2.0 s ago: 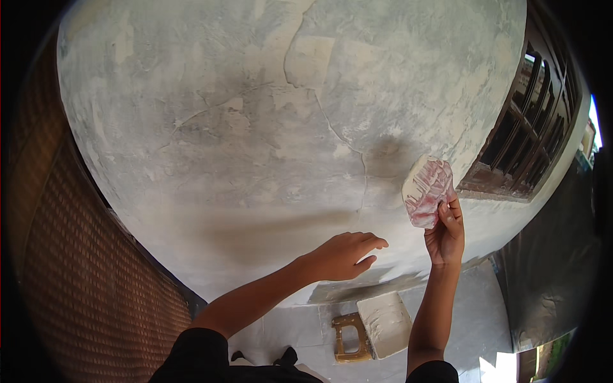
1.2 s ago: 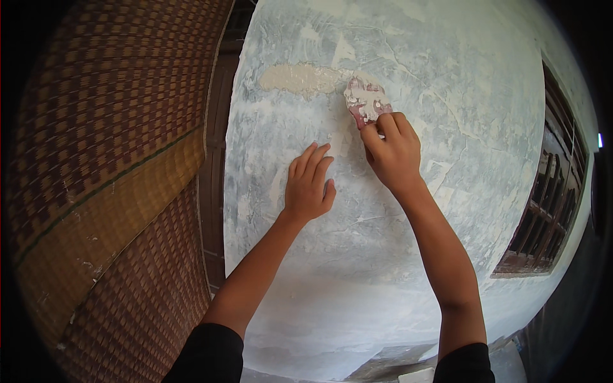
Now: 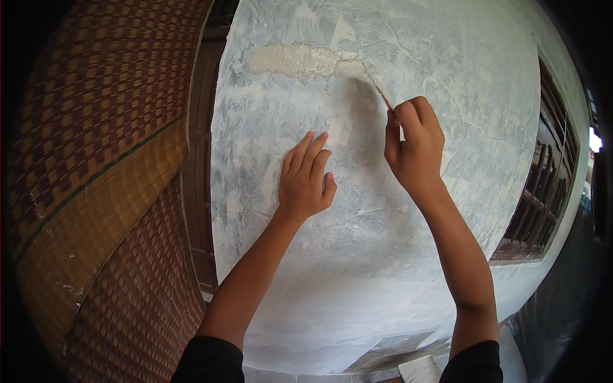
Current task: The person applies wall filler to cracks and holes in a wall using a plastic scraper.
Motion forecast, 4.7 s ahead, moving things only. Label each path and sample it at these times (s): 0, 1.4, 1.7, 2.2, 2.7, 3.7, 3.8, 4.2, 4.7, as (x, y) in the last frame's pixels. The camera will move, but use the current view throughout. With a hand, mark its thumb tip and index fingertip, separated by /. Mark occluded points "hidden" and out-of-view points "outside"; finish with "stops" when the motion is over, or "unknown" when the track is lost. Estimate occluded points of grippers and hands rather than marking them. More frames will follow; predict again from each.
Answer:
pink plastic scraper: (380, 90) (370, 100) (383, 51) (367, 42) (369, 31) (376, 46) (392, 41) (394, 44) (389, 47)
right hand: (391, 119)/(394, 118) (384, 125)/(376, 114) (404, 40)/(399, 33) (381, 24)/(376, 21) (382, 17)/(376, 16) (399, 29)/(393, 25) (409, 30)/(403, 26) stops

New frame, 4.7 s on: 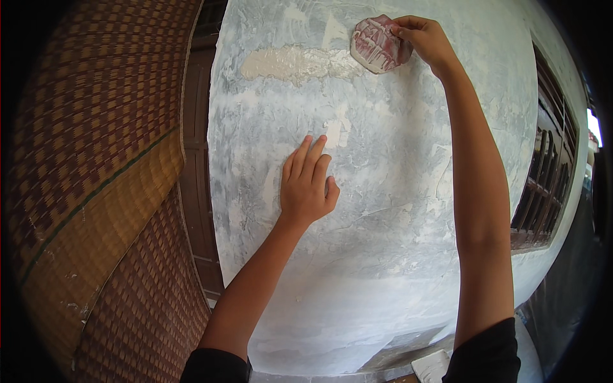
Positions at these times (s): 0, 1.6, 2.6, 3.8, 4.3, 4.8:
pink plastic scraper: (380, 44) (377, 45) (361, 31) (405, 75) (466, 259) (457, 371)
right hand: (395, 28)/(392, 25) (392, 28)/(389, 26) (373, 14)/(369, 12) (422, 58)/(413, 54) (480, 249)/(476, 245) (462, 371)/(462, 370)

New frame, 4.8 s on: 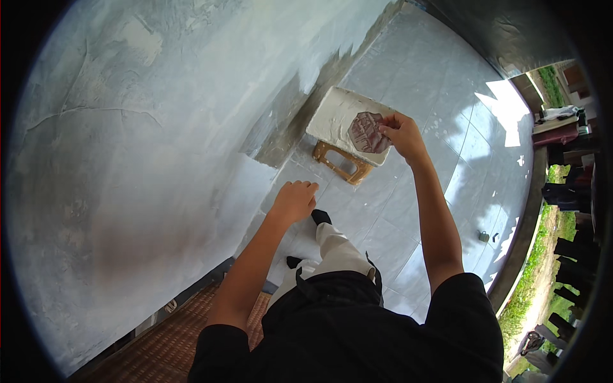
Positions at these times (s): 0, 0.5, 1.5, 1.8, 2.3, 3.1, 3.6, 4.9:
pink plastic scraper: (369, 132) (367, 141) (353, 140) (359, 143) (358, 139) (362, 146) (355, 113) hidden
left hand: (311, 197)/(314, 188) (321, 202)/(323, 195) (327, 182)/(328, 173) (326, 189)/(327, 181) (324, 190)/(324, 183) (321, 195)/(321, 187) (325, 164)/(325, 153) unknown
right hand: (378, 129)/(378, 126) (375, 140)/(377, 138) (359, 137)/(361, 137) (366, 143)/(368, 143) (366, 139)/(368, 138) (370, 144)/(370, 144) (368, 113)/(365, 111) unknown

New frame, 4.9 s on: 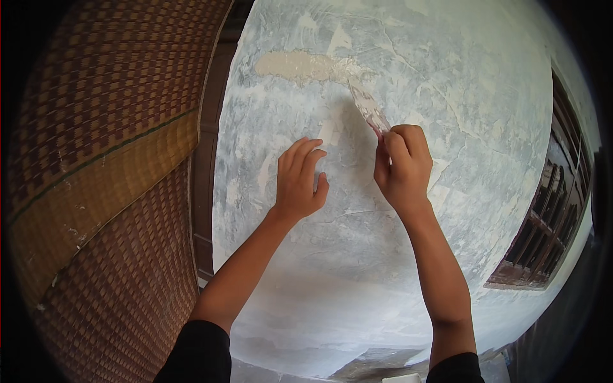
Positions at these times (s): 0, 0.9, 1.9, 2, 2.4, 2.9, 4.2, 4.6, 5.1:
pink plastic scraper: (369, 109) (338, 95) (359, 46) (354, 41) (355, 51) (365, 37) (335, 41) (326, 36) (355, 52)
right hand: (386, 141)/(387, 140) (330, 131)/(329, 128) (371, 28)/(368, 19) (363, 23)/(359, 20) (356, 29)/(352, 25) (366, 17)/(362, 13) (331, 23)/(322, 21) (328, 16)/(322, 16) (361, 31)/(355, 28)

